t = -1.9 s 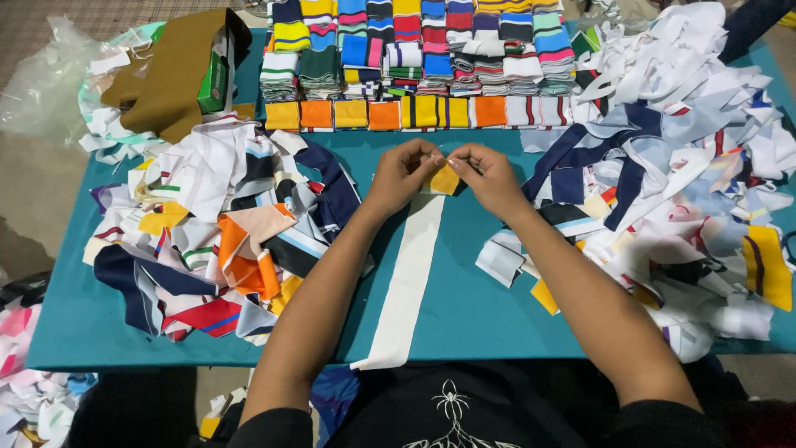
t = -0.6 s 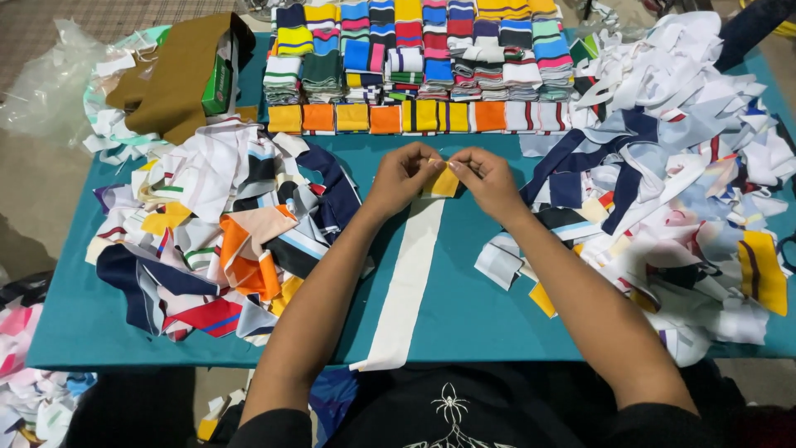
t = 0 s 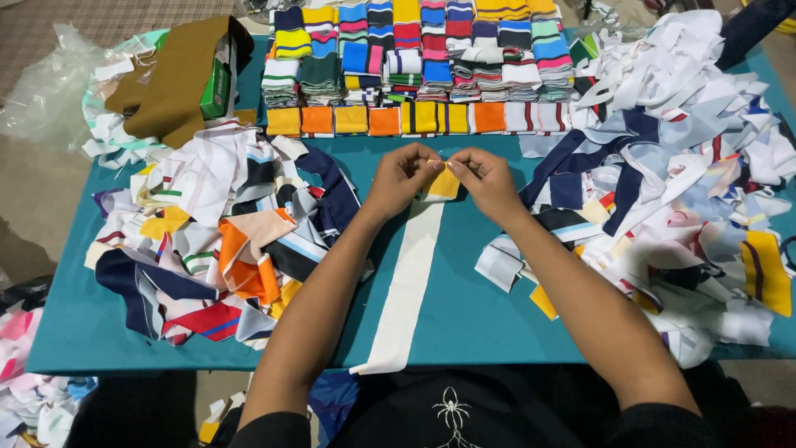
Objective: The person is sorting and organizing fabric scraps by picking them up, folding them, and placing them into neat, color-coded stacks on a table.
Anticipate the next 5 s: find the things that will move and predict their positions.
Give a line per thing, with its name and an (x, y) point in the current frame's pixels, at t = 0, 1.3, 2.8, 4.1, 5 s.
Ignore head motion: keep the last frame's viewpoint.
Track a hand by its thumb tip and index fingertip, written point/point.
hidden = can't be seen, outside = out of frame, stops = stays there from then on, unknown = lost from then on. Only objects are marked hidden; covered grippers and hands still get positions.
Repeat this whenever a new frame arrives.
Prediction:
yellow and white fabric strip: (415, 261) (420, 248) (416, 253) (421, 243) (412, 251)
left hand: (444, 164)/(443, 162) (442, 168)/(441, 163) (429, 171)/(435, 156) (440, 172)/(440, 164) (437, 165)/(437, 166)

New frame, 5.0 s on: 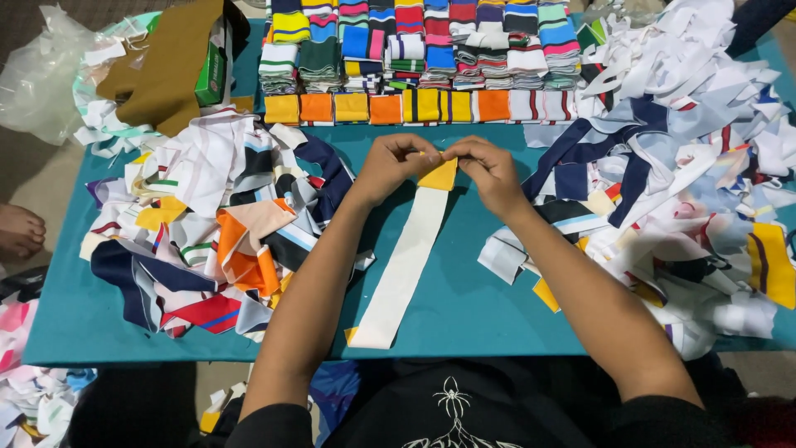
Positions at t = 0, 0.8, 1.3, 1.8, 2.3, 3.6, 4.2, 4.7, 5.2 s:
yellow and white fabric strip: (414, 243) (419, 232) (424, 224) (420, 226) (421, 223) (427, 209) (425, 210) (425, 207) (434, 205)
left hand: (440, 155)/(440, 156) (444, 157)/(442, 152) (445, 166)/(445, 156) (437, 162)/(443, 148) (438, 161)/(441, 144) (440, 158)/(443, 150) (442, 163)/(445, 148) (442, 159)/(443, 149) (452, 157)/(456, 149)
right hand: (465, 154)/(444, 151) (449, 156)/(447, 157) (449, 156)/(447, 150) (463, 157)/(447, 144) (462, 146)/(454, 149) (451, 152)/(450, 148) (464, 149)/(452, 138) (449, 153)/(444, 152) (452, 149)/(446, 138)

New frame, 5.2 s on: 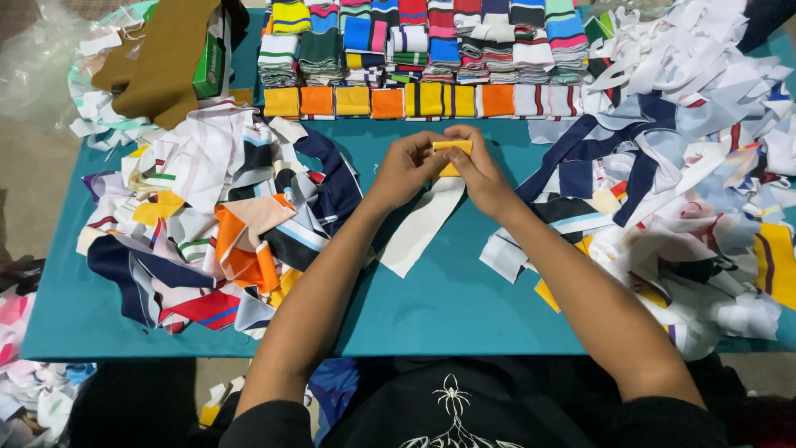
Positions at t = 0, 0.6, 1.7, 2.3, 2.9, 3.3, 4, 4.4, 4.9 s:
yellow and white fabric strip: (435, 202) (436, 188) (433, 186) (440, 173) (444, 159) (442, 166) (451, 157) (447, 150) (452, 164)
left hand: (454, 153)/(458, 144) (447, 151)/(443, 151) (441, 151)/(443, 136) (447, 154)/(448, 150) (432, 149)/(443, 140) (441, 158)/(442, 142) (448, 160)/(446, 152) (443, 153)/(444, 143) (430, 153)/(450, 149)
right hand: (454, 145)/(448, 133) (444, 150)/(447, 147) (451, 152)/(447, 140) (449, 150)/(449, 150) (457, 147)/(452, 147) (465, 143)/(451, 125) (459, 137)/(458, 135) (449, 152)/(449, 146) (469, 146)/(460, 143)

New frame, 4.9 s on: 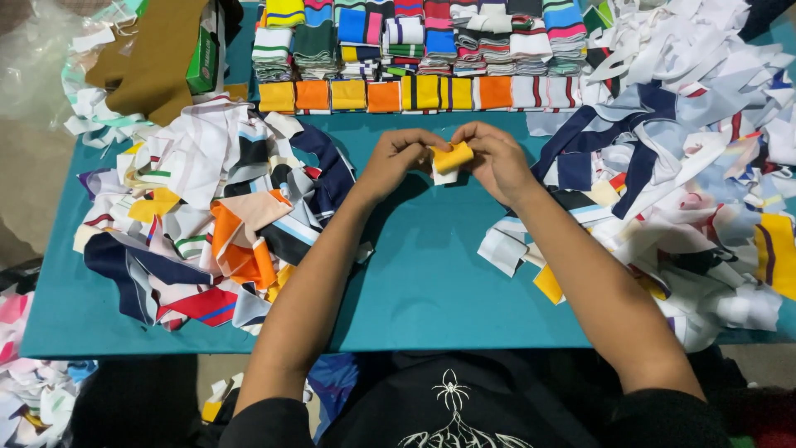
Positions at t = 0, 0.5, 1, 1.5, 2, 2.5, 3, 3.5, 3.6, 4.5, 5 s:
yellow and white fabric strip: (451, 158) (442, 151) (446, 145) (460, 139) (495, 82) (487, 84) (492, 96) (496, 87) (494, 90) (491, 91) (488, 94)
left hand: (429, 147)/(449, 143) (438, 148)/(441, 130) (439, 141)/(439, 136) (438, 143)/(439, 137) (436, 145)/(437, 149) stops
right hand: (468, 139)/(459, 136) (447, 148)/(444, 143) (448, 147)/(449, 140) (467, 136)/(471, 127) (500, 76)/(506, 72) (492, 77)/(505, 73) (500, 92)/(514, 74) (499, 81)/(515, 72) (496, 85)/(513, 81) (505, 81)/(509, 84) (500, 81)/(509, 88)

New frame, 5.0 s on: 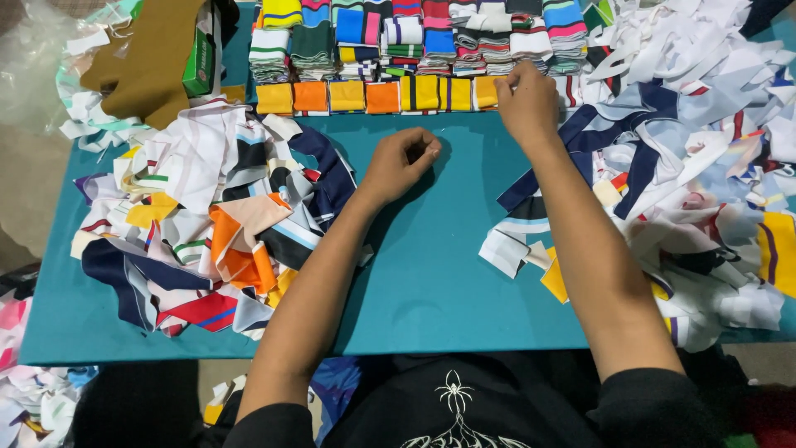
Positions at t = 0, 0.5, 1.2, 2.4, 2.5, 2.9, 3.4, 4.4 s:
right hand: (501, 78)/(509, 85) (503, 77)/(518, 79) (494, 104)/(488, 97) (490, 107)/(485, 94) (487, 98)/(484, 86) (498, 95)/(482, 77) (486, 101)/(479, 91) (489, 106)/(477, 90)

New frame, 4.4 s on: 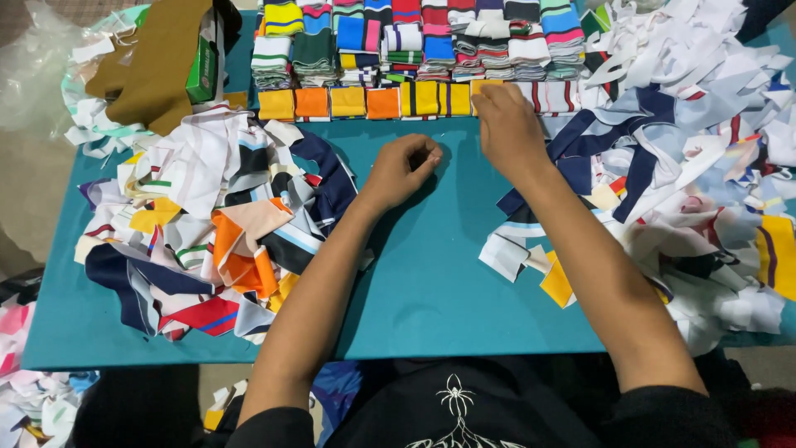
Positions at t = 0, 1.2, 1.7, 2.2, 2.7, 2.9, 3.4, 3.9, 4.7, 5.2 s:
yellow and white fabric strip: (154, 214) (166, 204) (241, 178) (438, 135) (489, 127) (495, 146) (491, 168) (471, 180) (449, 188) (451, 195)
left hand: (439, 156)/(438, 161) (167, 216)/(157, 215) (379, 163)/(362, 172) (456, 163)/(442, 154) (423, 176)/(393, 187) (442, 190)/(410, 197) (443, 204)/(424, 205) (481, 153)/(468, 69) (455, 109)/(460, 109) (465, 115)/(461, 114)
right hand: (485, 113)/(473, 97) (467, 148)/(463, 141) (426, 185)/(416, 142) (523, 74)/(522, 77) (598, 31)/(596, 46) (578, 37)/(625, 59) (575, 45)/(584, 44) (514, 76)/(497, 67) (480, 99)/(479, 98) (477, 108)/(466, 100)

